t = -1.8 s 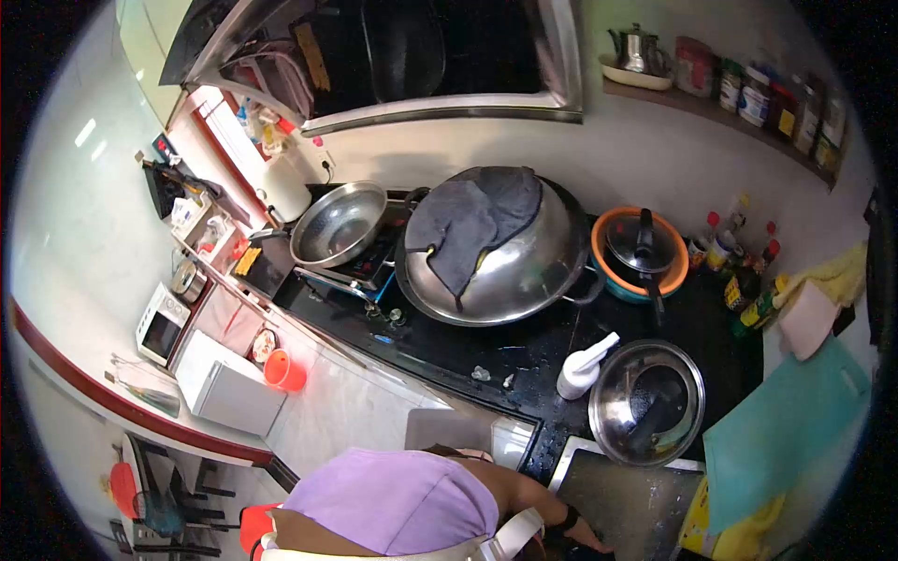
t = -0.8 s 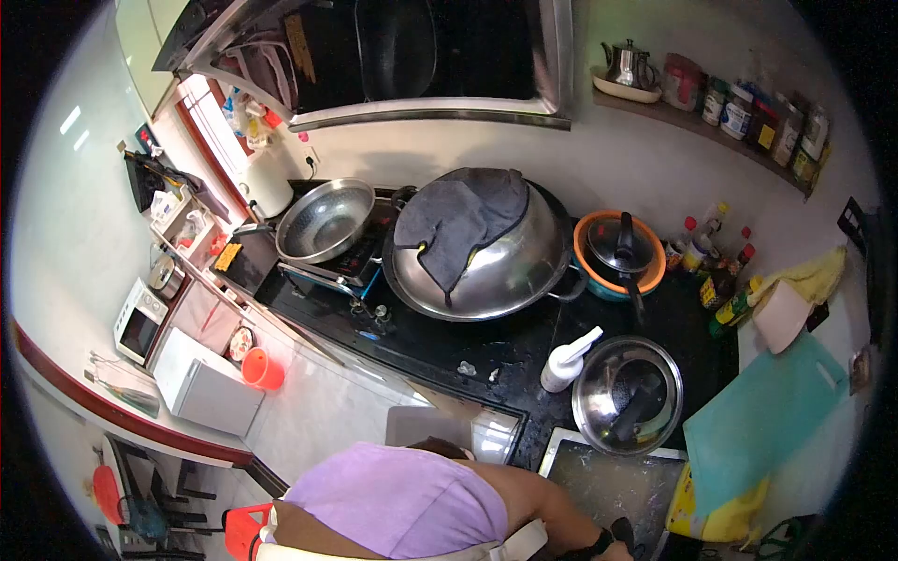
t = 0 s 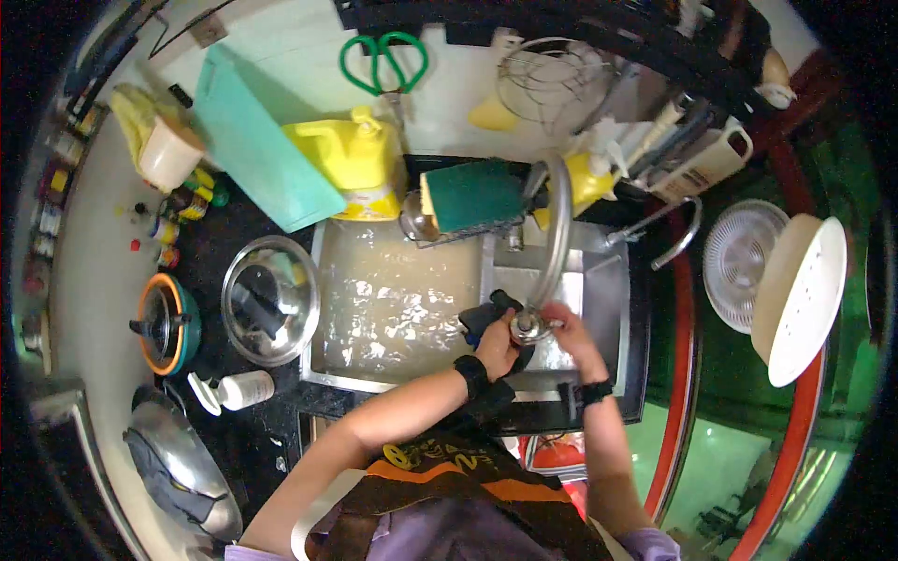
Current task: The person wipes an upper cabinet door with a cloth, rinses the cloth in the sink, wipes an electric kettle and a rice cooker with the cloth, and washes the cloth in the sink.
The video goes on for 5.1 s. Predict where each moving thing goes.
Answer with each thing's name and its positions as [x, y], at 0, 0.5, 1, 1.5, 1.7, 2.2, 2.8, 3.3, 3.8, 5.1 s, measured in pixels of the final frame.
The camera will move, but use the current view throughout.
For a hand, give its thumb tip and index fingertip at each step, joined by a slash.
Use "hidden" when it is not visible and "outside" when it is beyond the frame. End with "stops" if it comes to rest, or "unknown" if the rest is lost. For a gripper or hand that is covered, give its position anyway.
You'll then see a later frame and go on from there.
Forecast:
blue and grey cleaning cloth: [491, 317] [524, 336] [523, 347] [523, 334] [523, 343] [528, 335] [535, 329] [535, 339] [525, 338] [542, 350]
left hand: [525, 323]/[530, 315] [515, 329]/[524, 332] [525, 334]/[523, 335] [522, 348]/[524, 332] [520, 348]/[520, 345] [521, 340]/[522, 335] [518, 317]/[528, 323] [522, 329]/[533, 338] [515, 325]/[523, 329] [551, 365]/[546, 363]
right hand: [549, 327]/[541, 299] [542, 342]/[548, 319] [537, 334]/[543, 330] [524, 332]/[528, 314] [525, 327]/[524, 323] [541, 334]/[554, 316] [519, 340]/[514, 324] [552, 343]/[537, 322] [516, 257]/[503, 263] [533, 324]/[535, 324]

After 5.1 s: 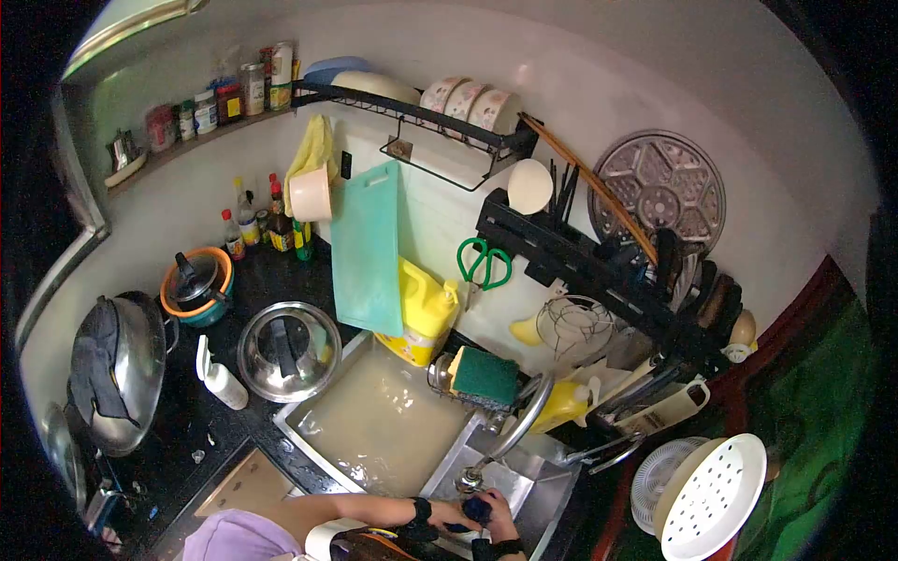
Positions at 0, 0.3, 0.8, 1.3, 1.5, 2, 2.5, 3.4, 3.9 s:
blue and grey cleaning cloth: [476, 512] [465, 511] [493, 528] [481, 513] [471, 514] [432, 522] [293, 528] hidden hidden
left hand: [478, 524]/[473, 524] [467, 520]/[468, 507] [486, 538]/[496, 540] [486, 525]/[478, 516] [472, 527]/[465, 518] [443, 514]/[441, 510] [275, 492]/[283, 492] unknown
right hand: [479, 490]/[481, 491] [472, 489]/[474, 490] [503, 509]/[503, 508] [483, 490]/[486, 492] [478, 494]/[478, 495] [421, 517]/[426, 507] [319, 536]/[316, 518] unknown

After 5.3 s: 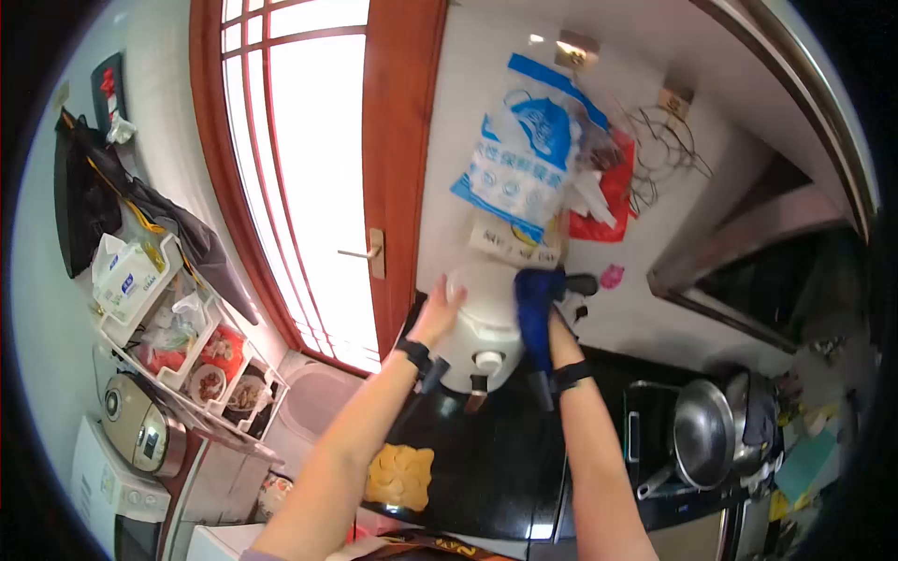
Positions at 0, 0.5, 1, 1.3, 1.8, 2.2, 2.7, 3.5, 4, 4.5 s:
blue and grey cleaning cloth: [539, 306] [484, 292] [532, 318] [530, 345] [492, 358] [510, 352] [486, 345] [533, 337] [555, 333] [556, 312]
left hand: [462, 289]/[439, 269] [456, 291]/[445, 273] [459, 289]/[452, 268] [460, 290]/[457, 270] stops
right hand: [534, 301]/[535, 281] [460, 288]/[458, 270] [524, 296]/[524, 278] [521, 319]/[525, 307] [461, 341]/[463, 331] [483, 354]/[488, 345] [449, 339]/[460, 323] [522, 308]/[529, 294] [533, 319]/[532, 301] [534, 293]/[527, 278]

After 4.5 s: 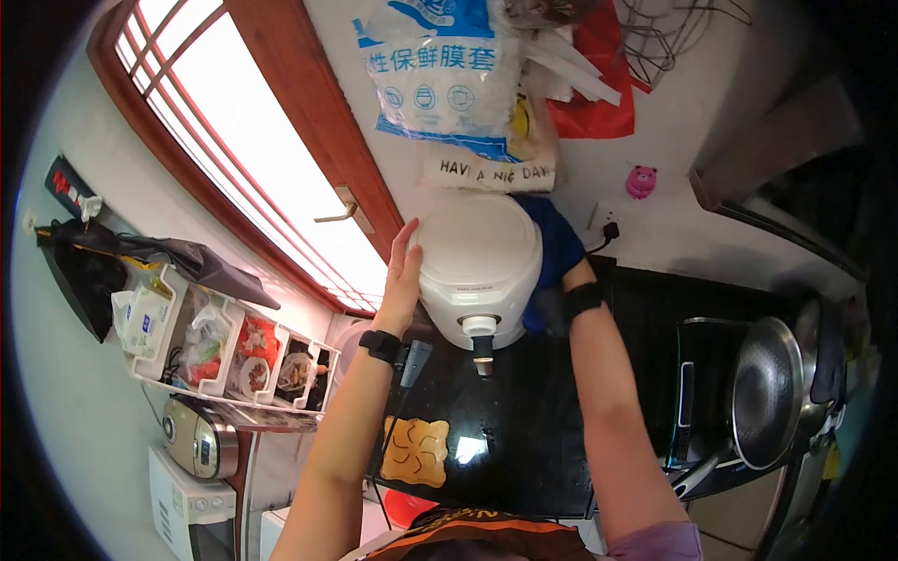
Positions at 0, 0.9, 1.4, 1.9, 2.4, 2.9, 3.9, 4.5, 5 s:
blue and grey cleaning cloth: [551, 252] [526, 290] [425, 299] [440, 328] [404, 348] [344, 314] [385, 289] [450, 394] [434, 367]
left hand: [419, 245]/[418, 219] [410, 244]/[409, 221] [398, 244]/[413, 223] [385, 349]/[394, 340] [398, 369]/[405, 354] [374, 302]/[369, 282] [409, 299]/[411, 270] [477, 409]/[497, 384] [466, 384]/[471, 369]
right hand: [512, 229]/[503, 209] [495, 280]/[502, 260] [384, 284]/[391, 268] [417, 327]/[417, 310] [398, 375]/[389, 357] [481, 364]/[506, 346] [497, 376]/[502, 368] [497, 369]/[501, 366] [493, 366]/[501, 370]

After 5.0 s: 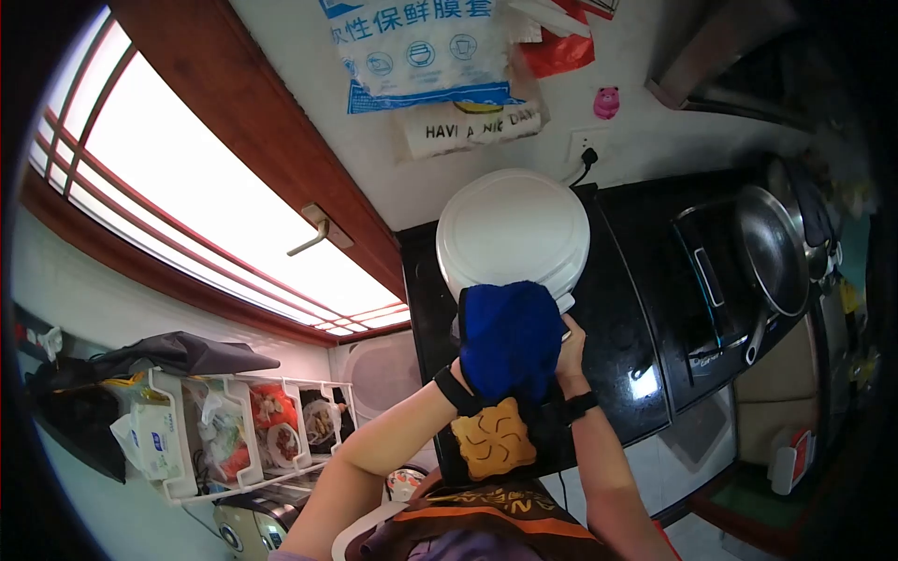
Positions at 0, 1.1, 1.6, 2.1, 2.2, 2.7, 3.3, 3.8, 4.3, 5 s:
blue and grey cleaning cloth: [508, 339] [461, 248] [474, 233] [474, 232] [470, 232] [515, 219] [519, 252] [469, 293] [525, 249] [499, 244]
left hand: [547, 342]/[547, 324] [496, 222]/[488, 209] [512, 218]/[507, 204] [511, 215]/[506, 202] [505, 210]/[499, 198] [553, 199]/[559, 177] [544, 268]/[559, 244] [499, 320]/[528, 284] [554, 255]/[577, 216] [512, 228]/[522, 189]
right hand: [539, 321]/[547, 322] [540, 328]/[550, 321] [535, 327]/[547, 323] [592, 252]/[610, 222] [576, 209]/[593, 187] [576, 210]/[593, 182] [587, 210]/[590, 188] [578, 215]/[582, 190] [584, 218]/[586, 191] [577, 219]/[579, 192]

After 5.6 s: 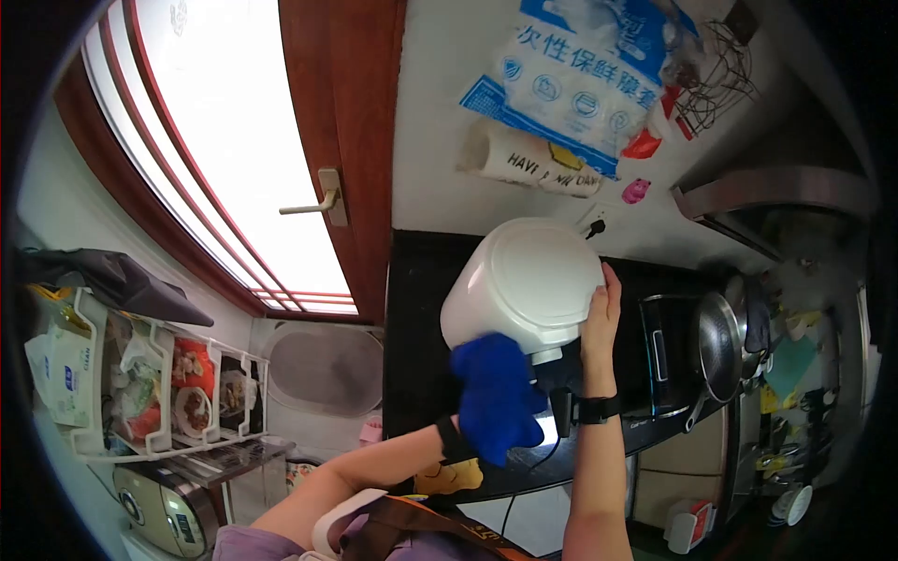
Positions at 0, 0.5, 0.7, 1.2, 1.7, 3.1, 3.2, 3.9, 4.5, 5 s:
blue and grey cleaning cloth: [497, 396] [465, 240] [445, 272] [462, 327] [431, 325] [540, 368] [556, 422] [552, 463] [583, 455] [529, 330]
left hand: [532, 405]/[533, 377] [502, 265]/[510, 231] [485, 283]/[490, 250] [508, 354]/[503, 320] [484, 323]/[475, 295] [571, 366]/[571, 310] [585, 404]/[600, 345] [552, 487]/[582, 460] [491, 323]/[485, 330] [538, 241]/[535, 209]
right hand: [601, 285]/[602, 263] [599, 283]/[600, 263] [600, 283]/[602, 262] [598, 281]/[600, 260] [598, 281]/[600, 264] [599, 290]/[610, 272] [573, 351]/[594, 331] [569, 407]/[559, 400] [586, 430]/[577, 415] [482, 322]/[504, 304]

